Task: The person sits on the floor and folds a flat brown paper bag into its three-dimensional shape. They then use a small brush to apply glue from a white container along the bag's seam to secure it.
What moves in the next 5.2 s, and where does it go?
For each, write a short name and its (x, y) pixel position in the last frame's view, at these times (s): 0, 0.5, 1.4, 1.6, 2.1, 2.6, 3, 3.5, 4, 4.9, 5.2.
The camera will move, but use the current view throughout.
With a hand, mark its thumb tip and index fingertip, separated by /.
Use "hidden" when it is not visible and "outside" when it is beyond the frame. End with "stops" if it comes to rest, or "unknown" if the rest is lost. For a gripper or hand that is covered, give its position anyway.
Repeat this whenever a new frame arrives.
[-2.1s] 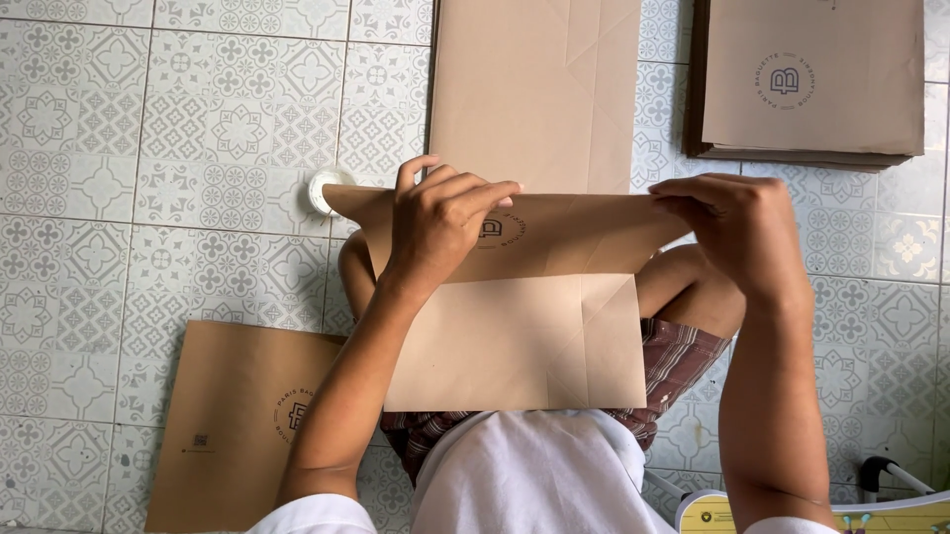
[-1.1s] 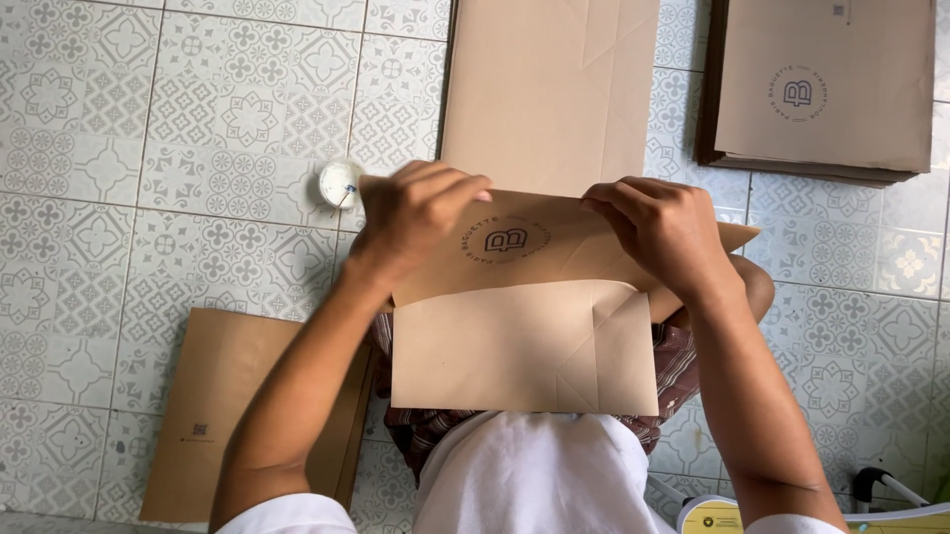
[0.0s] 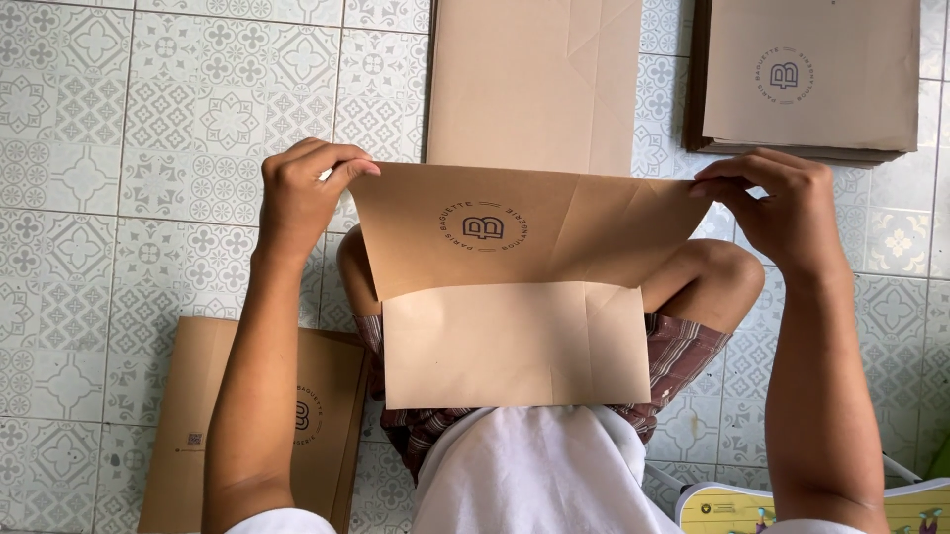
brown paper bag with logo: (515, 282) (512, 276) (513, 233) (526, 228) (536, 140) (532, 132) (532, 130) (550, 125) (555, 123) (557, 130) (558, 133)
left hand: (375, 162)/(367, 166) (352, 144)/(350, 153) (405, 146)/(397, 129) (427, 182)/(405, 149) (433, 158)/(413, 130) (426, 194)/(447, 183) (434, 159)/(429, 156) (446, 165)/(421, 114) (458, 175)/(460, 148) (488, 188)/(492, 175) (499, 193)/(503, 187)
right hand: (703, 179)/(702, 181) (731, 159)/(717, 165) (616, 189)/(625, 183) (623, 175)/(633, 160) (636, 157)/(668, 132) (629, 200)/(617, 177) (627, 184)/(620, 168) (657, 141)/(666, 145) (572, 190)/(590, 133) (547, 188)/(542, 174) (534, 195)/(529, 181)

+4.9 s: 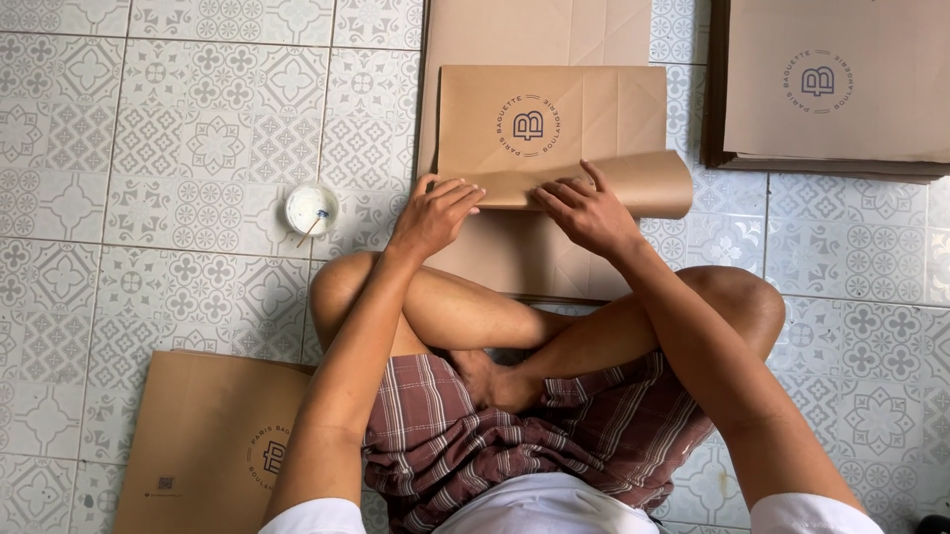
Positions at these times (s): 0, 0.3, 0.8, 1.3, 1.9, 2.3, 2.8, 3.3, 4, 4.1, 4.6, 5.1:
brown paper bag with logo: (555, 142) (556, 145) (563, 148) (551, 140) (547, 136) (534, 129) (511, 115) (529, 128) (555, 116) (549, 114) (529, 109) (516, 112)
left hand: (478, 208)/(482, 194) (490, 214)/(494, 208) (504, 220)/(509, 216) (483, 198)/(485, 194) (499, 213)/(505, 195) (484, 199)/(497, 191) (463, 189)/(479, 178) (494, 205)/(507, 198) (444, 195)/(463, 188) (441, 193)/(458, 186) (414, 184)/(433, 180) (410, 175)/(428, 170)
right hand: (545, 208)/(538, 192) (529, 216)/(522, 200) (513, 220)/(513, 216) (542, 200)/(543, 199) (551, 200)/(548, 202) (557, 195)/(551, 194) (619, 165)/(614, 170) (524, 208)/(511, 200) (573, 194)/(562, 192) (581, 193)/(571, 193) (637, 192)/(628, 192) (673, 196)/(662, 191)

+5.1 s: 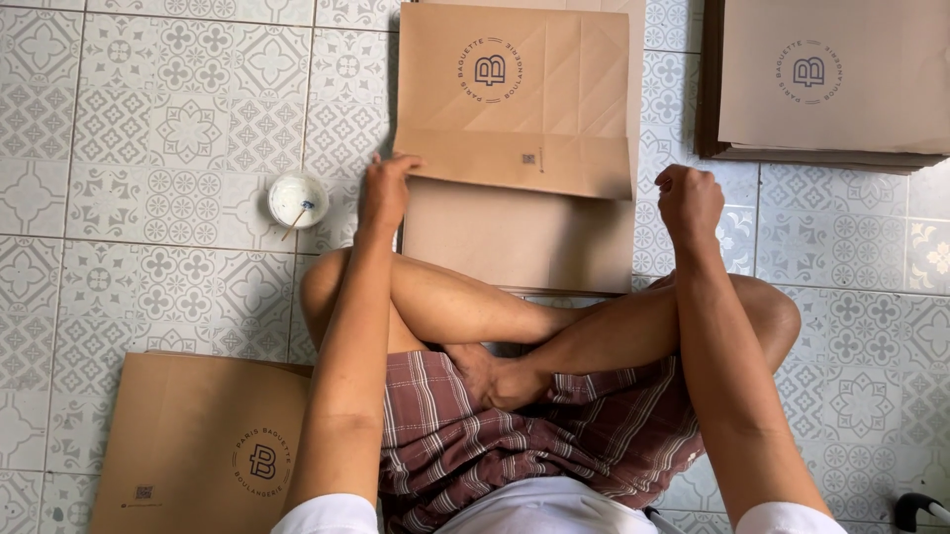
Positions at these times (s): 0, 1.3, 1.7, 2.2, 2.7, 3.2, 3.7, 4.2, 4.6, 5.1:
brown paper bag with logo: (515, 101) (535, 98) (532, 118) (523, 160) stops
white glue container: (297, 200) (297, 200) (297, 200) (297, 200) (297, 200) (299, 199) (308, 192) (542, 205) (584, 228) (550, 250)
small glue brush: (295, 221) (295, 221) (295, 221) (295, 221) (295, 221) (295, 221) (312, 211) (517, 229) (617, 244) (560, 256)
left hand: (406, 166)/(425, 161) (394, 142)/(415, 170) (432, 197)/(431, 165) (423, 235)/(424, 229) (341, 222)/(338, 211) (293, 220)/(291, 224) (295, 212)/(298, 216) (499, 235)/(486, 210) (534, 262)/(527, 199) (503, 291)/(493, 221)
right hand: (672, 189)/(661, 184) (682, 131)/(640, 170) (648, 191)/(647, 177) (632, 275)/(640, 258) (580, 215)/(593, 209) (548, 233)/(558, 232) (540, 238)/(549, 238) (501, 277)/(506, 250) (630, 265)/(635, 260) (583, 272)/(588, 272)

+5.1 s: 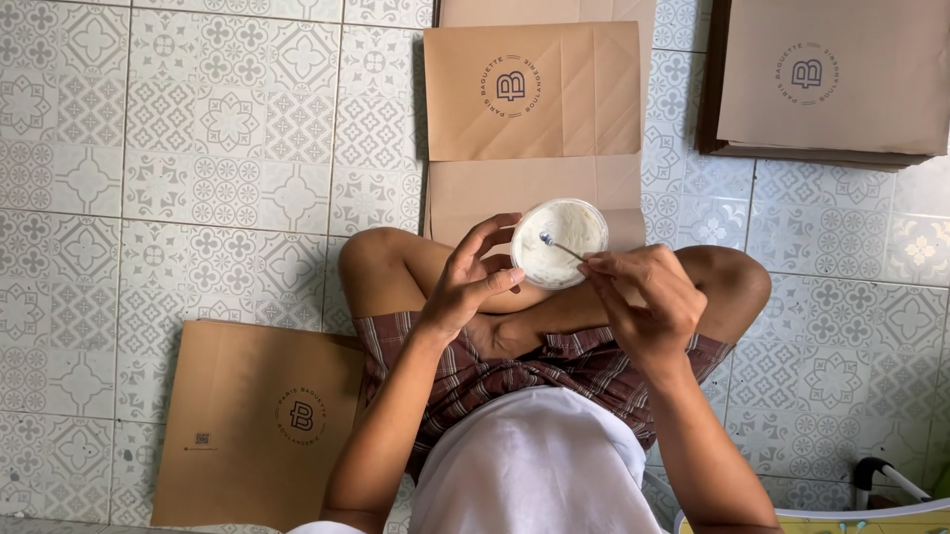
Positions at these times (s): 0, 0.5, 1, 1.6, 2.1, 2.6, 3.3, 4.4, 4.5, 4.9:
brown paper bag with logo: (534, 151) (534, 151) (534, 151) (534, 151) (534, 151) (534, 151) (534, 151) (540, 144) (546, 136) (556, 145)
white glue container: (560, 243) (544, 245) (533, 243) (527, 243) (522, 244) (497, 229) (343, 183) stops
small glue brush: (567, 251) (541, 252) (569, 244) (533, 248) (523, 244) (539, 225) (557, 223) (601, 279) (609, 277) (646, 274)
left hand: (520, 276)/(512, 217) (510, 279)/(503, 219) (500, 274)/(492, 216) (500, 280)/(489, 222) (494, 280)/(484, 223) (470, 260)/(462, 207) (327, 200)/(322, 186) (445, 146)/(432, 140) (452, 133)/(441, 123) (468, 123)/(442, 91)
right hand: (585, 263)/(589, 264) (561, 264)/(566, 263) (610, 236)/(620, 237) (551, 257)/(561, 258) (544, 248)/(543, 249) (573, 223)/(585, 224) (590, 226)/(586, 232) (634, 290)/(632, 291) (639, 292)/(637, 292) (679, 297)/(680, 301)

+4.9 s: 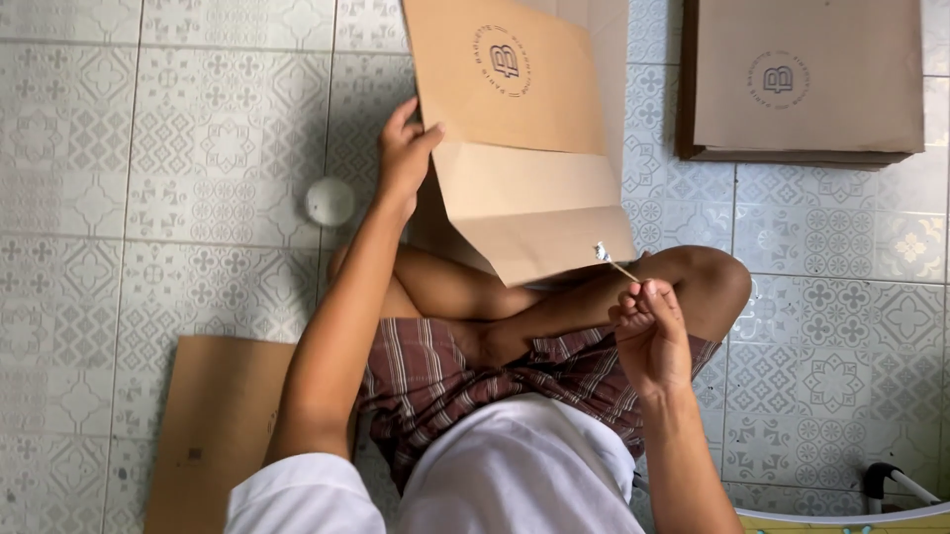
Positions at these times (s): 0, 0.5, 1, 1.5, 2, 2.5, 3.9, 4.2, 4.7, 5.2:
brown paper bag with logo: (522, 144) (404, 322) (406, 307) (412, 295) (412, 294) (414, 301) (423, 298) stops
small glue brush: (616, 266) (514, 275) (512, 207) (505, 212) (496, 199) (491, 193) (501, 184) (495, 187) (540, 170) (539, 170)
left hand: (440, 127)/(417, 100) (371, 400)/(344, 365) (351, 363)/(335, 344) (346, 370)/(332, 356) (348, 365)/(333, 352) (350, 378)/(338, 366) (483, 207)/(484, 204) (468, 217)/(479, 207) (496, 207)/(510, 196) (487, 221)/(487, 223)
right hand: (648, 286)/(650, 291) (538, 290)/(530, 275) (531, 214)/(530, 212) (524, 219)/(520, 216) (512, 205)/(509, 209) (503, 203)/(502, 206) (509, 198)/(504, 201) (505, 200)/(501, 203) (546, 187)/(540, 191) (545, 187)/(539, 190)

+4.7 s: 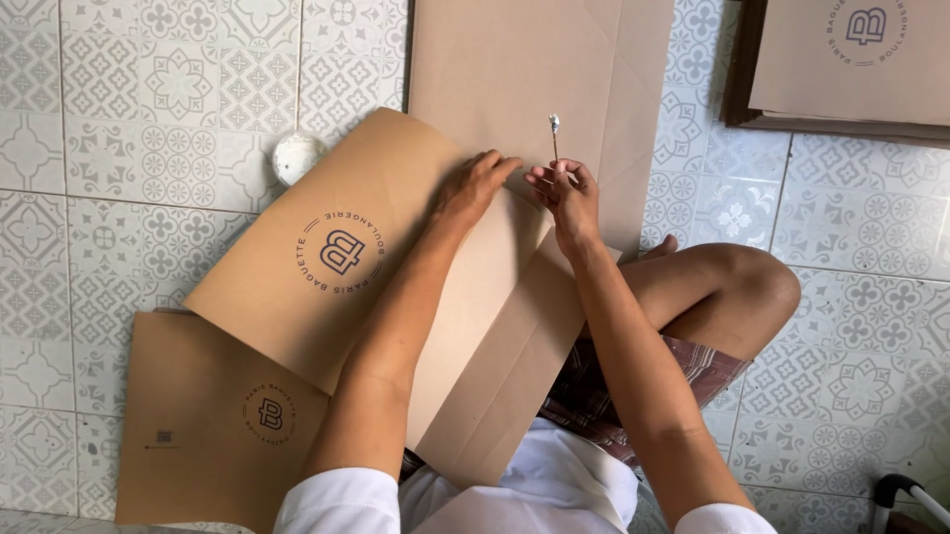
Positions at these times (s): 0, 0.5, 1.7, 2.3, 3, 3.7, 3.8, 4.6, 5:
small glue brush: (555, 139) (554, 139) (535, 149) (522, 153) (517, 146) (526, 145) (525, 144) (521, 147) (549, 143)
left hand: (499, 181)/(517, 168) (488, 195)/(488, 198) (493, 208)/(489, 183) (484, 191)/(483, 187) (489, 192)/(484, 189) (490, 188)/(484, 189) (492, 187)/(486, 189) (495, 202)/(489, 197) (486, 197)/(488, 175)
right hand: (561, 162)/(554, 165) (560, 161)/(552, 163) (533, 173)/(536, 175) (530, 172)/(519, 187) (495, 190)/(517, 181) (501, 184)/(525, 179) (502, 183)/(525, 178) (504, 184)/(523, 181) (511, 185)/(543, 179)

